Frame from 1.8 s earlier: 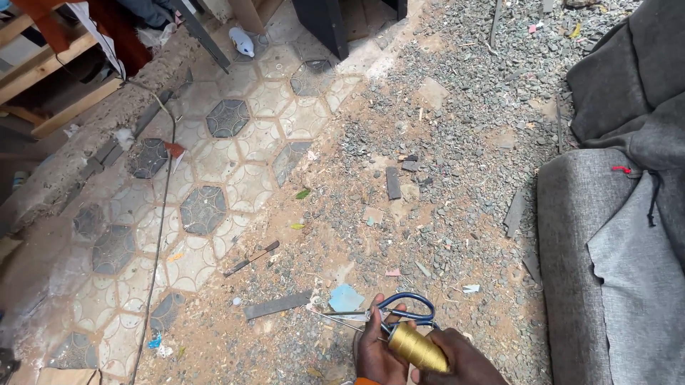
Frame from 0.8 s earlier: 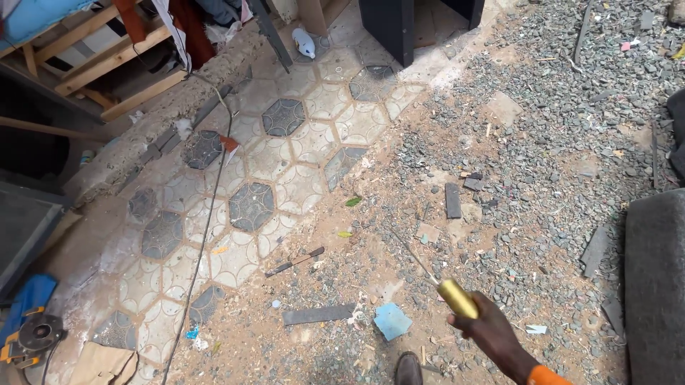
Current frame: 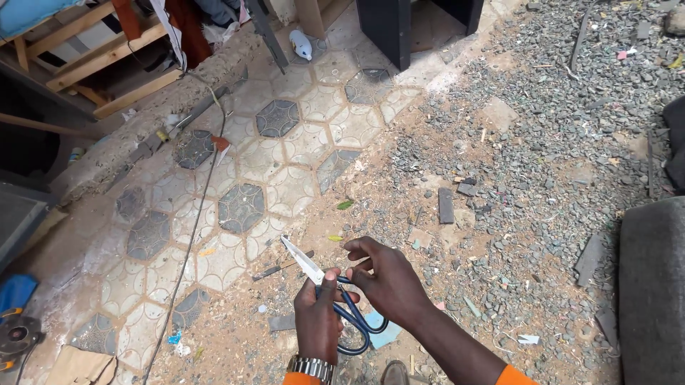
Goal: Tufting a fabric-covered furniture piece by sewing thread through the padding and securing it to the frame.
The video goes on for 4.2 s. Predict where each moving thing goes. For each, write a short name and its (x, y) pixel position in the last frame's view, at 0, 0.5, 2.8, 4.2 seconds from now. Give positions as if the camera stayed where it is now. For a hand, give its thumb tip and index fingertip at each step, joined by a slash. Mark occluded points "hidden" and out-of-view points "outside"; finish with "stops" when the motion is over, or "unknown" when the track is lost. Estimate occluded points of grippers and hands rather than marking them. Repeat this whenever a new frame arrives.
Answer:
blue-handled scissors: (330, 291) (594, 320) outside hidden
left hand: (327, 268)/(341, 272) (558, 336)/(575, 340) unknown
right hand: (350, 272)/(343, 250) (566, 298)/(565, 314) outside unknown

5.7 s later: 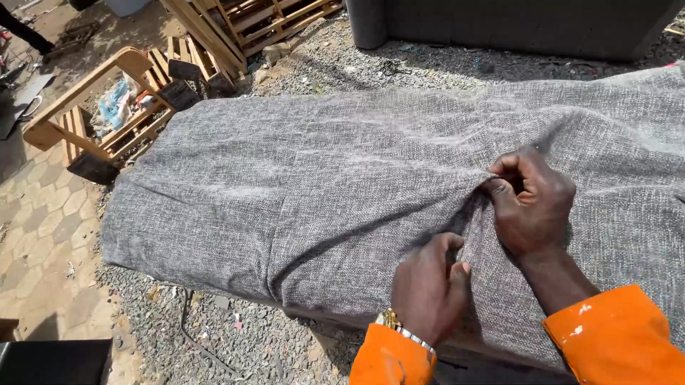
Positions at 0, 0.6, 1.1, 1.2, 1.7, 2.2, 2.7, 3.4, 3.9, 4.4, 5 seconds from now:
left hand: (461, 264)/(459, 242) (467, 208)/(455, 198) (457, 173)/(451, 174) (490, 189)/(482, 177) (489, 177)/(477, 171) (468, 169)/(467, 153) (464, 164)/(462, 147) outside/(465, 334) outside/(652, 293) outside/(656, 292) outside/(676, 295)
right hand: (490, 173)/(494, 176) (470, 166)/(468, 163) (503, 142)/(499, 145) (508, 137)/(504, 145) (503, 150)/(498, 153) (572, 349)/(603, 311) outside outside outside outside outside/(681, 332)

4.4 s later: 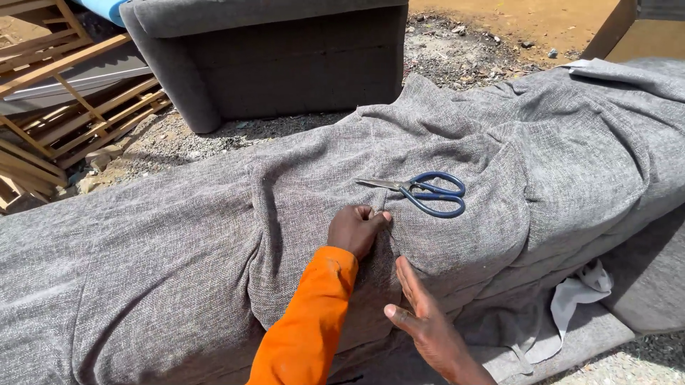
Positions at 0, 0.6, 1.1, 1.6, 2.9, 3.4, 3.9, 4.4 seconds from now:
left hand: (389, 214)/(368, 231) (385, 211)/(371, 227) (383, 214)/(375, 233) (298, 369)/(277, 352) (300, 369)/(290, 360) (177, 378)/(138, 356) outside outside
right hand: (386, 305)/(401, 257) (395, 280)/(392, 249) (408, 301)/(402, 263) (406, 328)/(419, 327) (403, 323)/(408, 322) (289, 353)/(291, 293) (229, 339)/(255, 284) (236, 346)/(250, 290)

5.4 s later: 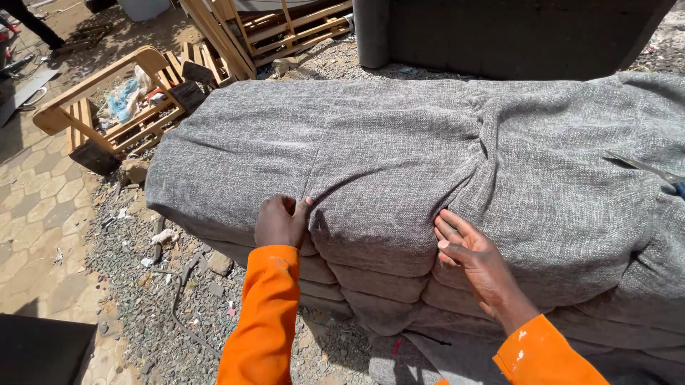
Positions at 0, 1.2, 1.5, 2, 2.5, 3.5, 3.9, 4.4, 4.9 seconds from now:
left hand: (310, 200)/(291, 209) (329, 244)/(306, 216) (337, 241)/(300, 221) (326, 239)/(305, 212) (339, 226)/(309, 205) (328, 252)/(314, 224) (332, 236)/(325, 222) (329, 234)/(313, 224) (337, 244)/(326, 214)
right hand: (436, 245)/(444, 211) (445, 238)/(445, 214) (446, 237)/(444, 213) (449, 239)/(442, 214) (448, 243)/(444, 212) (406, 267)/(440, 242) (411, 251)/(446, 231) (413, 268)/(440, 242) (341, 331)/(361, 308)

